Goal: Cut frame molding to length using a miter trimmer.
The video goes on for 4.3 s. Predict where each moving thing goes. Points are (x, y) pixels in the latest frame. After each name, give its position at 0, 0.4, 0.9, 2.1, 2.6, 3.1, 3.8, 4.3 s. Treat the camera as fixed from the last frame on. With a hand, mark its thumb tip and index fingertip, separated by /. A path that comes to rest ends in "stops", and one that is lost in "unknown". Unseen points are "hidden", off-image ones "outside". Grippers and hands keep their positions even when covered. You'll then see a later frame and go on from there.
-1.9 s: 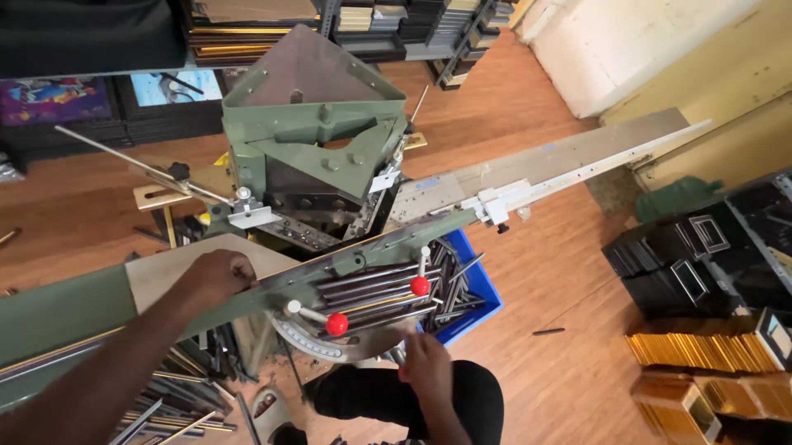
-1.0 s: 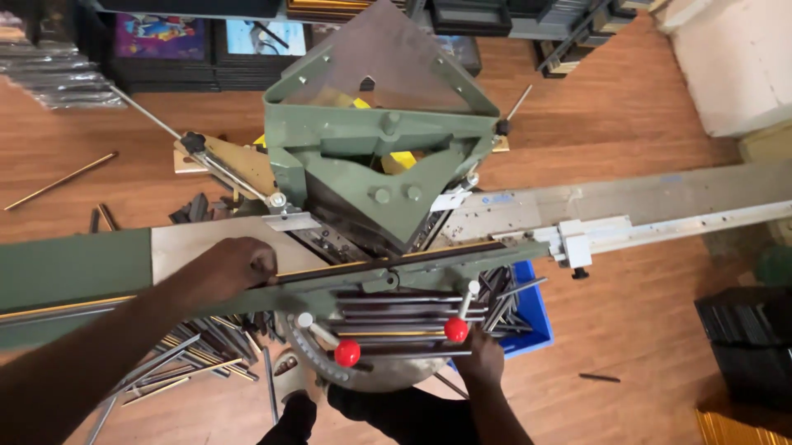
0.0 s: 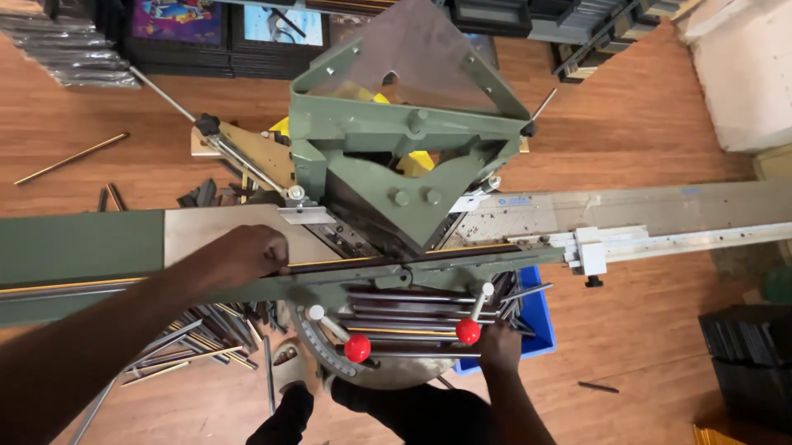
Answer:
black and gold molding strip: (282, 271) (283, 269) (279, 271) (196, 274) (156, 273) (218, 264) (228, 270) (279, 267)
lever with red ball knob: (499, 341) (493, 350) (497, 338) (418, 410) stops
green V-shaped cutter head: (408, 179) (403, 186) (408, 181) (398, 137) stops
short cut molding piece: hidden hidden hidden (469, 241) (482, 244) (488, 408) (408, 337) (410, 329)
left hand: (281, 267)/(279, 266) (282, 265)/(282, 265) (279, 269)/(279, 267) (289, 259)/(283, 256) (209, 268)/(214, 262) (272, 259)/(272, 253) (222, 267)/(228, 264) (283, 263)/(288, 261)
right hand: (478, 340)/(485, 333) (462, 343)/(480, 337) (468, 334)/(479, 313) (522, 267)/(523, 239) (516, 252)/(500, 239) (472, 415)/(454, 403) (395, 352)/(378, 368) (432, 391)/(453, 374)

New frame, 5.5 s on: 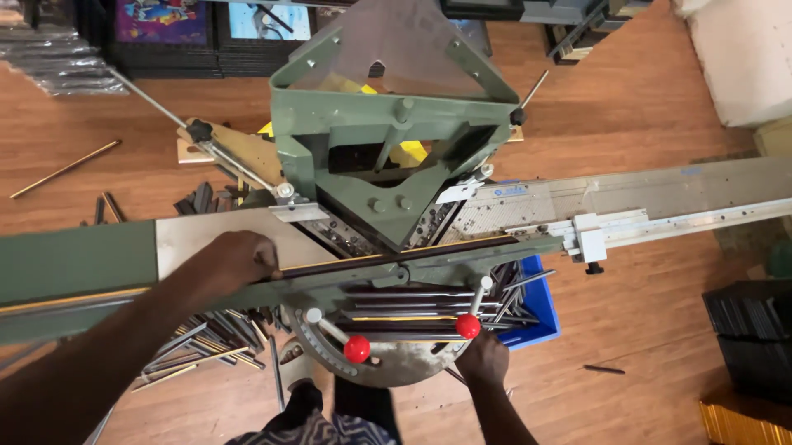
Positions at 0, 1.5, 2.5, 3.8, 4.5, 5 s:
black and gold molding strip: (272, 273) (274, 265) (218, 267) (177, 264) (261, 259) (263, 264)
lever with red ball knob: (480, 358) (498, 323) (430, 392) (430, 392) (429, 399) (430, 382)
green V-shaped cutter head: (390, 179) (403, 172) (384, 127) (384, 127) (384, 127) (395, 130)
short cut molding piece: hidden hidden (464, 225) (406, 330) (408, 333) hidden
left hand: (271, 269)/(270, 271) (273, 266)/(274, 267) (277, 256)/(272, 254) (231, 247)/(230, 236) (320, 244)/(327, 238) (260, 263)/(264, 259)
right hand: (455, 337)/(462, 330) (469, 311)/(480, 298) (458, 352)/(462, 346) (383, 338)/(373, 348) (449, 375)/(435, 385) (400, 368)/(433, 357)

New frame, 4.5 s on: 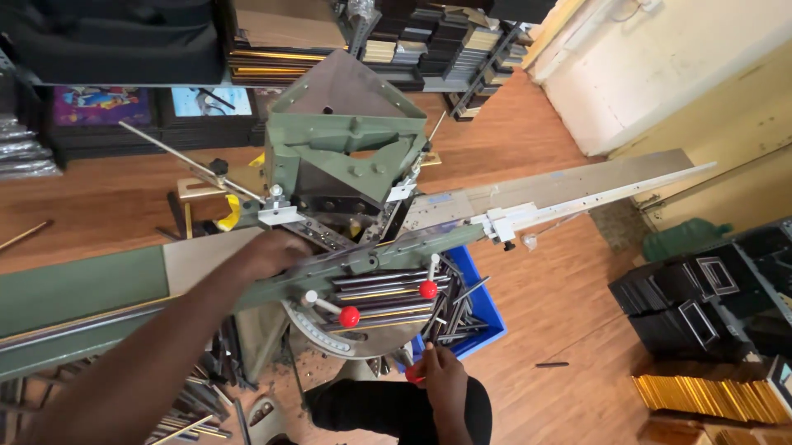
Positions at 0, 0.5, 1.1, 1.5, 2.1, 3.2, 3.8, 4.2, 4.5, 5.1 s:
black and gold molding strip: (254, 283) (255, 289) (249, 297) (249, 293) (250, 293) (245, 293) (197, 301) (175, 309) (158, 308) (243, 295)
lever with red ball knob: (416, 372) (413, 366) (448, 340) (446, 341) (452, 327) (453, 316) (410, 366) (414, 372) (414, 372) hidden
green V-shaped cutter head: (349, 158) (351, 165) (354, 195) (350, 205) (355, 199) (350, 208) (350, 170) stops
short cut molding piece: hidden hidden hidden hidden hidden hidden (412, 240) (412, 240) (417, 239) (402, 339)
left hand: (304, 261)/(308, 258) (253, 287)/(255, 285) (246, 295)/(246, 294) (244, 291)/(243, 291) (247, 293)/(246, 294) (247, 293)/(239, 290) (250, 285)/(245, 284) (251, 280)/(240, 281) (218, 291)/(223, 286) (288, 272)/(290, 266)
right hand: (427, 344)/(418, 360) (386, 360)/(411, 346) (426, 332)/(434, 325) (427, 332)/(437, 328) (439, 324)/(441, 324) (426, 312)/(438, 305) (392, 354)/(405, 339) (454, 242)/(448, 226) (447, 241)/(429, 234) (387, 336)/(380, 345)

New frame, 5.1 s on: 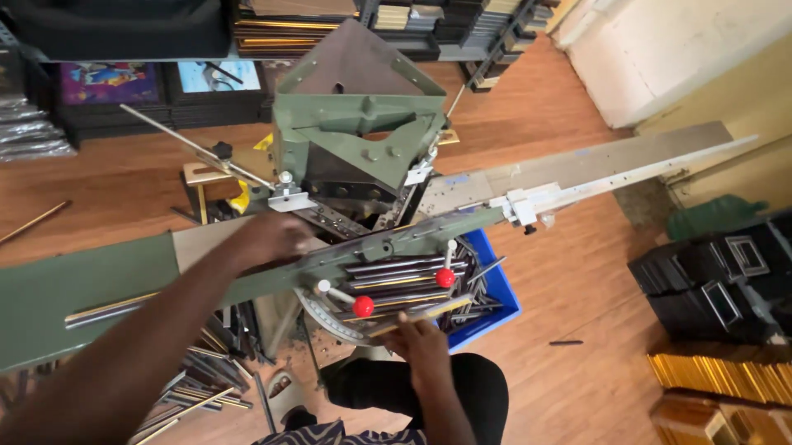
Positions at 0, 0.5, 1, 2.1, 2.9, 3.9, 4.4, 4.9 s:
black and gold molding strip: (260, 269) (298, 258) (306, 258) (304, 262) (304, 260) (256, 271) (98, 317) (70, 368)
lever with red ball knob: hidden hidden (427, 349) (461, 311) (464, 301) (442, 327) (444, 340) (444, 340)
green V-shaped cutter head: (363, 142) (363, 142) (363, 142) (366, 177) (367, 178) (366, 156) (370, 147) (370, 147)
short cut molding piece: (418, 316) (406, 302) (406, 307) hidden hidden hidden hidden hidden
left hand: (305, 248)/(306, 241) (275, 264)/(280, 256) (288, 263)/(285, 259) (282, 262)/(283, 264) (283, 263)/(282, 263) (272, 264)/(272, 263) (144, 290)/(139, 286) (52, 377)/(56, 385)
right hand: (404, 313)/(397, 322) (398, 301)/(388, 324) (412, 338)/(428, 325) (442, 310)/(446, 307) (443, 304)/(453, 304) (429, 318)/(441, 320) (485, 235)/(486, 213) (458, 215)/(455, 205)

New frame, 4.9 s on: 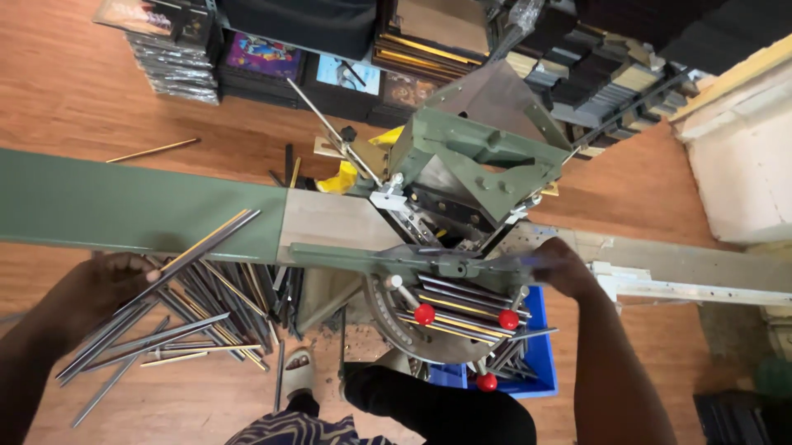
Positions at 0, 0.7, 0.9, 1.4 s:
short cut molding piece: (514, 261) (473, 332) (447, 355) (481, 354)
bunch of cut molding pieces: (465, 308) (465, 308) (456, 320) (476, 342)
left hand: (153, 277)/(152, 284) (143, 333)/(146, 326) (199, 337)/(203, 329) (412, 392)/(418, 386)
right hand: (536, 271)/(536, 260) (465, 346)/(460, 317) (457, 344)/(464, 295) (440, 360)/(460, 319)

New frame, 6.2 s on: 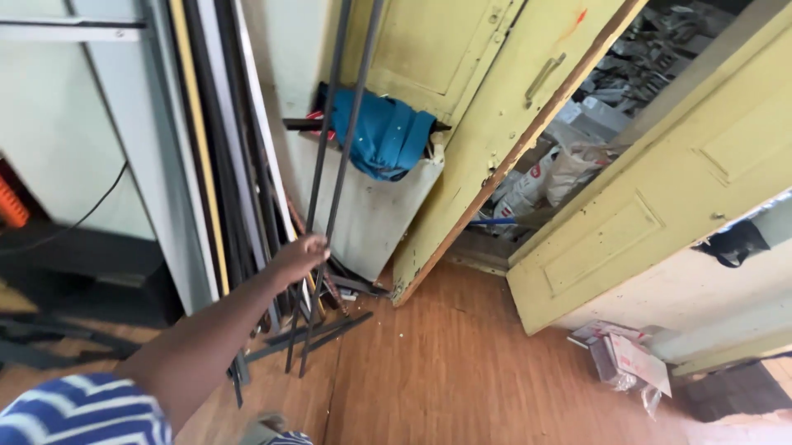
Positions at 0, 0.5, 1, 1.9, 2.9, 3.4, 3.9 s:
long black and gold molding strip: (343, 173) (338, 142) (361, 134) outside outside outside outside
long dark molding strip: (318, 173) (315, 136) (315, 136) hidden hidden hidden hidden
left hand: (329, 254)/(324, 241) (352, 142)/(344, 140) (344, 169)/(350, 191) (456, 401)/(463, 380) unknown

